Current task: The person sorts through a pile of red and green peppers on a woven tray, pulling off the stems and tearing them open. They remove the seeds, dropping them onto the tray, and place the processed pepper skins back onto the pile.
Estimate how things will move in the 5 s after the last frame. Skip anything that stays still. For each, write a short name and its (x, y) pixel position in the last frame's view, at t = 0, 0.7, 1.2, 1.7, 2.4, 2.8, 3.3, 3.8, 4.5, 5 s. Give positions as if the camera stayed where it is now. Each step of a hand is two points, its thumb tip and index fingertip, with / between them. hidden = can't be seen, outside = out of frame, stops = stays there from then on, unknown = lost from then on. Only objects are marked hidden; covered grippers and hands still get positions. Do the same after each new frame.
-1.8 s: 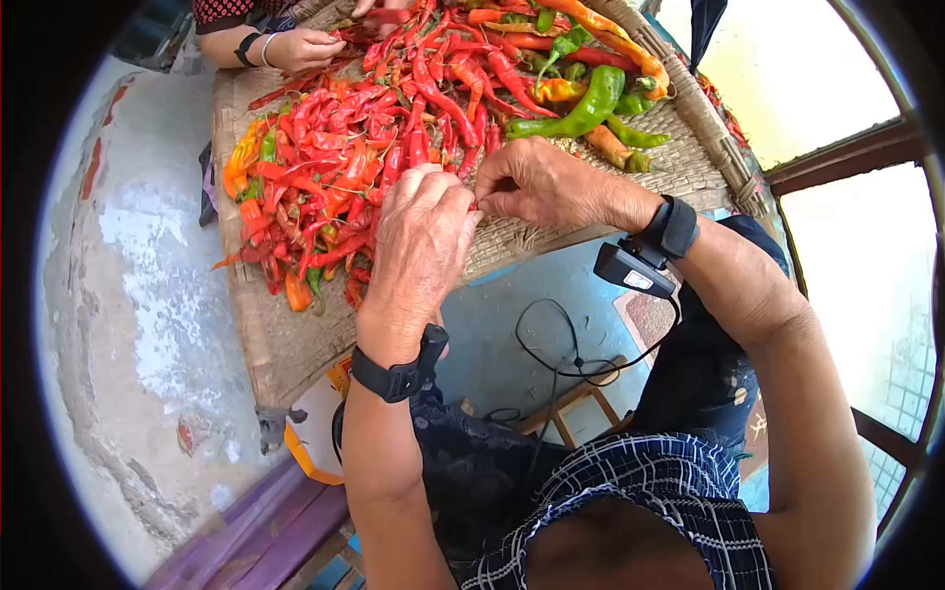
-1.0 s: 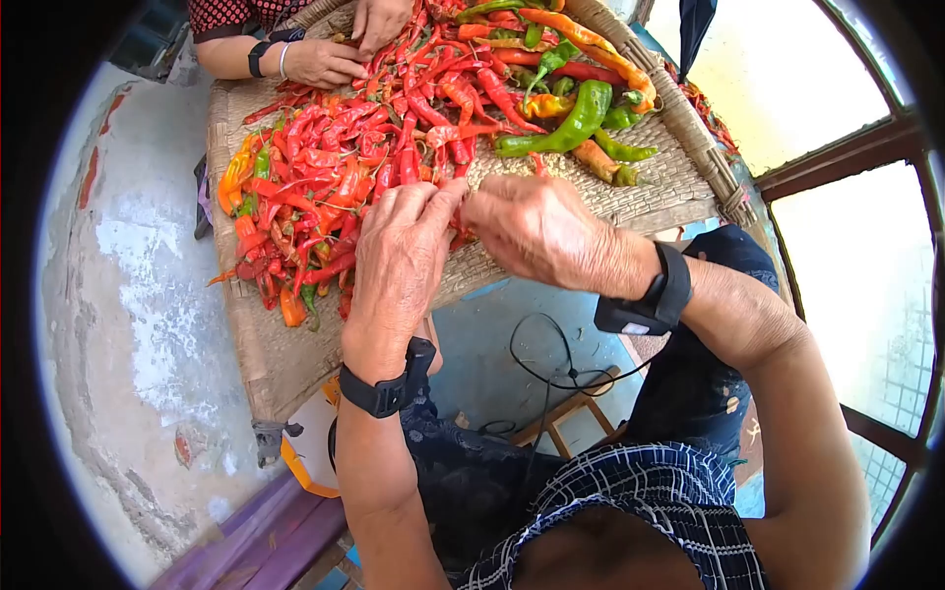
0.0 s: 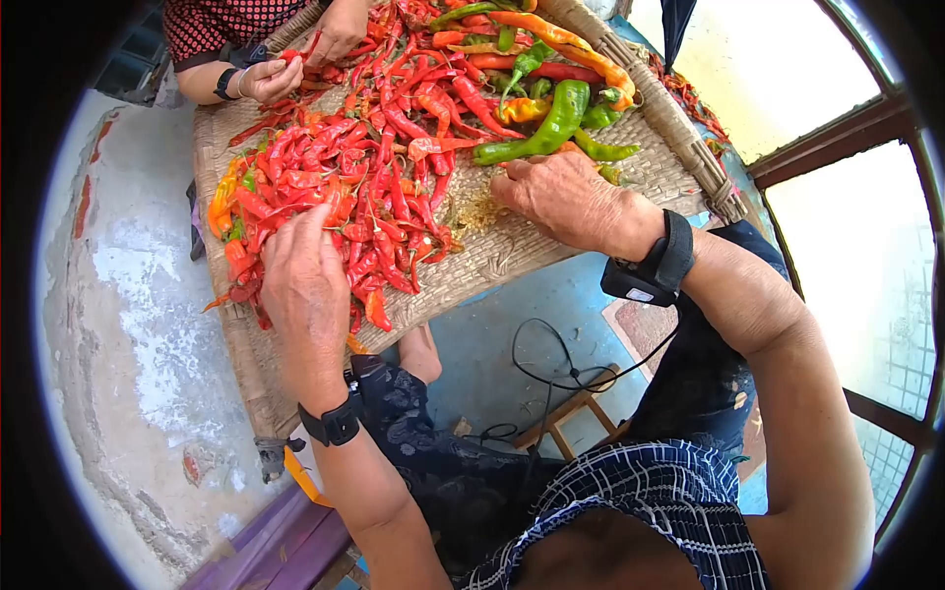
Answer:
small orange-red pepper: (471, 184) (408, 214) hidden hidden hidden hidden hidden hidden hidden hidden
broad red pepper: hidden hidden hidden (441, 174) (440, 174) (399, 217) hidden hidden hidden hidden
left hand: (312, 244)/(315, 202) (408, 226)/(400, 203) (326, 226)/(301, 195) (414, 224)/(418, 183) (305, 221)/(277, 163) (363, 227)/(366, 198) (346, 229)/(343, 179) (330, 211)/(328, 181) (381, 219)/(372, 187) (385, 225)/(379, 193)
right hand: (526, 196)/(522, 189) (432, 214)/(432, 213) (445, 152)/(440, 137) (481, 239)/(464, 224) (487, 226)/(462, 207) (437, 225)/(425, 202) (468, 207)/(467, 194) (459, 215)/(442, 193) (454, 198)/(427, 178) (447, 198)/(436, 175)

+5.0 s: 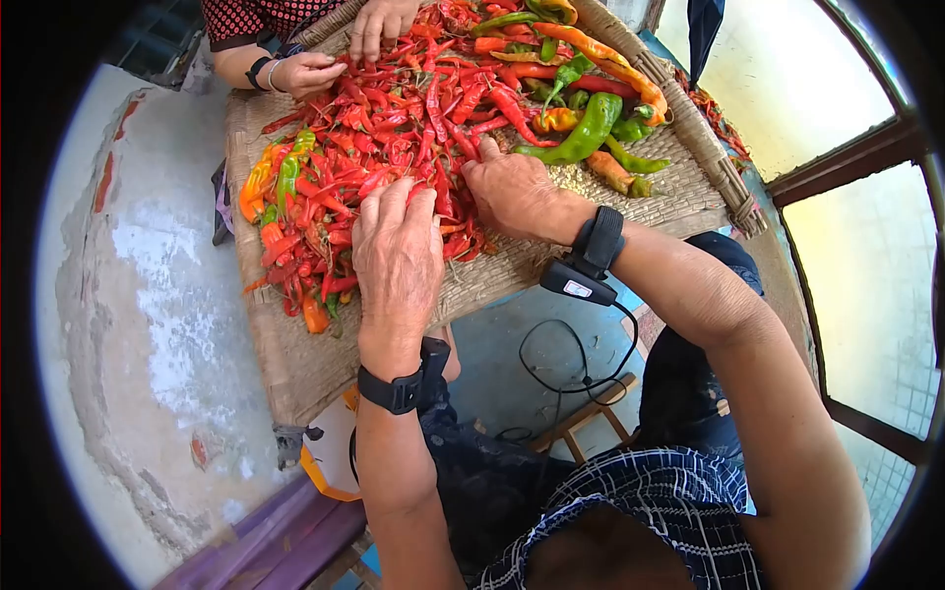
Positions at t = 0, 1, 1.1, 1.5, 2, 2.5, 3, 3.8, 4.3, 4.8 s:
tapered red pepper: hidden (485, 223) (493, 209) (482, 199) (495, 212) (483, 214) hidden hidden hidden hidden
left hand: (428, 219)/(425, 188) (486, 212)/(485, 160) (478, 212)/(482, 161) (434, 194)/(404, 160) (343, 190)/(321, 166) (478, 229)/(483, 192) (351, 201)/(324, 164) (453, 213)/(463, 176) (371, 206)/(345, 167) (386, 210)/(363, 172)
right hand: (486, 199)/(476, 177) (479, 203)/(488, 196) (483, 197)/(489, 184) (493, 178)/(490, 172) (522, 222)/(526, 206) (501, 227)/(498, 215) (526, 142)/(522, 126) (500, 238)/(484, 215) (476, 170)/(454, 94) (465, 178)/(450, 148)

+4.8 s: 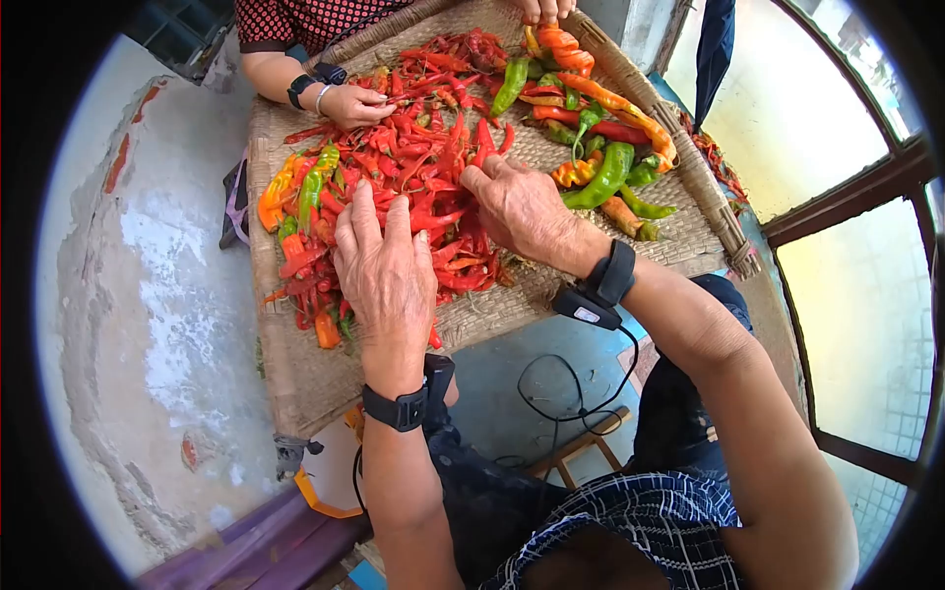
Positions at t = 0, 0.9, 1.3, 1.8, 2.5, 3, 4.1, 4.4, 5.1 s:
wide red pepper: hidden hidden hidden hidden (496, 197) (497, 219) hidden hidden hidden
thin red pepper: hidden hidden hidden hidden hidden hidden (499, 230) (377, 202) hidden
left hand: (415, 236)/(397, 197) (487, 233)/(486, 199) (480, 239)/(477, 206) (472, 244)/(466, 210) (499, 213)/(477, 174) (492, 213)/(480, 203) (498, 240)/(493, 223) (390, 197)/(374, 178) (502, 237)/(507, 220)
right hand: (488, 212)/(476, 182) (556, 252)/(559, 223) (497, 191)/(497, 162) (477, 203)/(481, 191) (533, 260)/(522, 243) (550, 261)/(538, 245) (556, 252)/(561, 240) (559, 254)/(561, 243) (554, 261)/(551, 248)

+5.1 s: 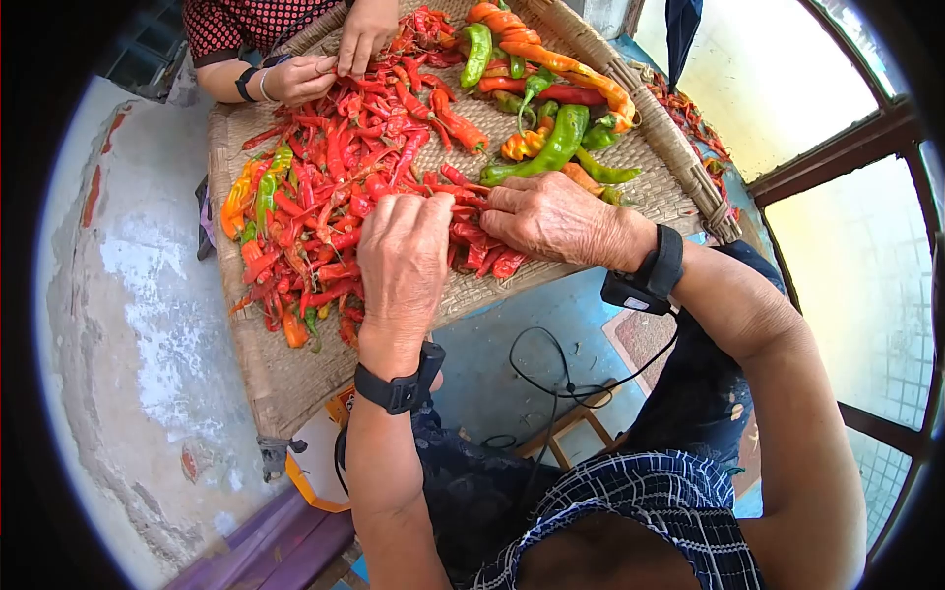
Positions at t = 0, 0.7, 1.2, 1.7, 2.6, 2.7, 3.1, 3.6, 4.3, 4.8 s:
short red pepper: hidden hidden hidden (476, 195) (386, 177) (343, 178) hidden hidden hidden hidden
left hand: (445, 218)/(447, 200) (398, 218)/(386, 187) (414, 219)/(402, 185) (456, 215)/(453, 180) (370, 192)/(365, 169) (336, 192)/(324, 168) (372, 199)/(352, 152) (445, 229)/(436, 219) (356, 213)/(336, 183) (395, 217)/(379, 187)
right hand: (505, 238)/(501, 223) (470, 207)/(476, 192) (484, 186)/(491, 171) (511, 202)/(515, 186) (544, 195)/(528, 178) (545, 198)/(531, 182) (491, 208)/(482, 187) (476, 226)/(468, 208) (485, 144)/(456, 118) (489, 178)/(468, 164)

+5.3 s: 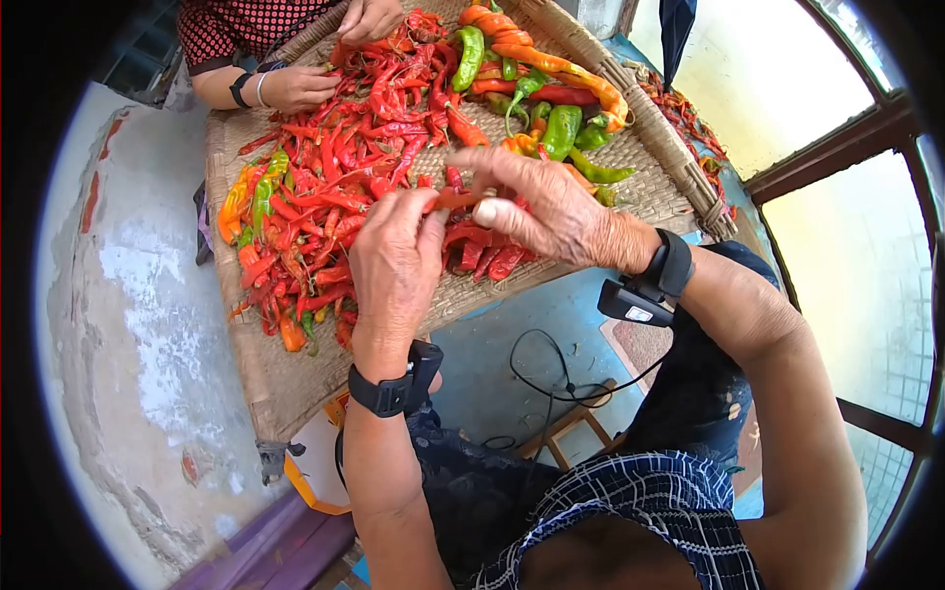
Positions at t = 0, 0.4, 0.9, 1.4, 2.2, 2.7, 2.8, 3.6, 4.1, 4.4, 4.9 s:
slender orange pepper: (455, 199) (418, 167) (315, 198) (315, 198) (315, 198) (315, 198) (315, 198) (315, 198) (315, 198) hidden hidden
narrow red pepper: hidden (449, 192) (427, 217) (275, 226) hidden hidden hidden hidden hidden hidden hidden
long red pepper: hidden hidden hidden hidden hidden hidden hidden (492, 148) (450, 157) hidden hidden
left hand: (436, 214)/(431, 197) (419, 205)/(410, 180) (432, 211)/(397, 172) (263, 207)/(259, 201) (414, 205)/(403, 188) (343, 214)/(316, 182) (355, 214)/(333, 184) (401, 193)/(386, 181) (422, 197)/(417, 177) (299, 206)/(269, 174) (466, 201)/(457, 186)
right hand: (471, 214)/(454, 161) (465, 212)/(473, 197) (450, 234)/(453, 222) (482, 192)/(486, 179) (450, 183)/(444, 156) (463, 203)/(465, 193) (459, 205)/(464, 197) (469, 142)/(468, 147) (460, 160)/(448, 153) (519, 202)/(516, 191) (505, 185)/(490, 161)

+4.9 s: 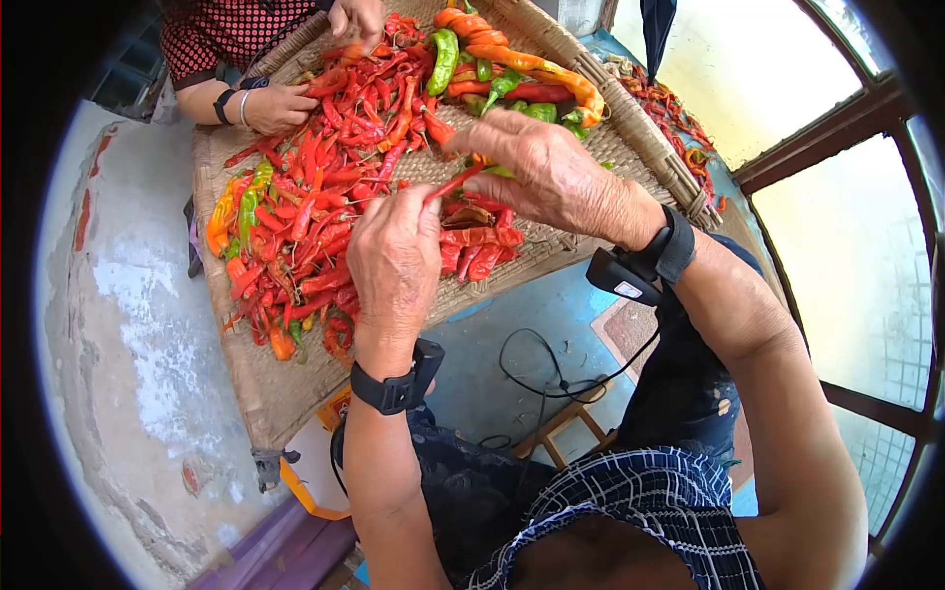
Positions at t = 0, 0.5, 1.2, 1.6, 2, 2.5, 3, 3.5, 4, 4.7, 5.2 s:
withered yellow-brown pepper: hidden hidden hidden hidden (464, 210) (464, 210) (443, 181) (380, 174) stops
dark red pepper: hidden hidden hidden hidden hidden hidden (480, 199) (478, 207) (426, 200) hidden hidden
left hand: (441, 205)/(431, 190) (325, 209)/(298, 173) (417, 207)/(412, 202) (434, 224)/(425, 188) (271, 223)/(247, 203) (444, 232)/(436, 198) (431, 202)/(419, 195) (255, 208)/(221, 195) (431, 210)/(419, 188) (371, 214)/(350, 188) (440, 199)/(422, 190)
right hand: (478, 187)/(462, 164) (503, 231)/(501, 210) (514, 202)/(509, 194) (468, 215)/(464, 206) (483, 217)/(490, 194) (490, 212)/(499, 201) (483, 179)/(487, 167) (493, 203)/(506, 196) (447, 205)/(449, 192) (437, 200)/(442, 188) (418, 176)/(403, 165)

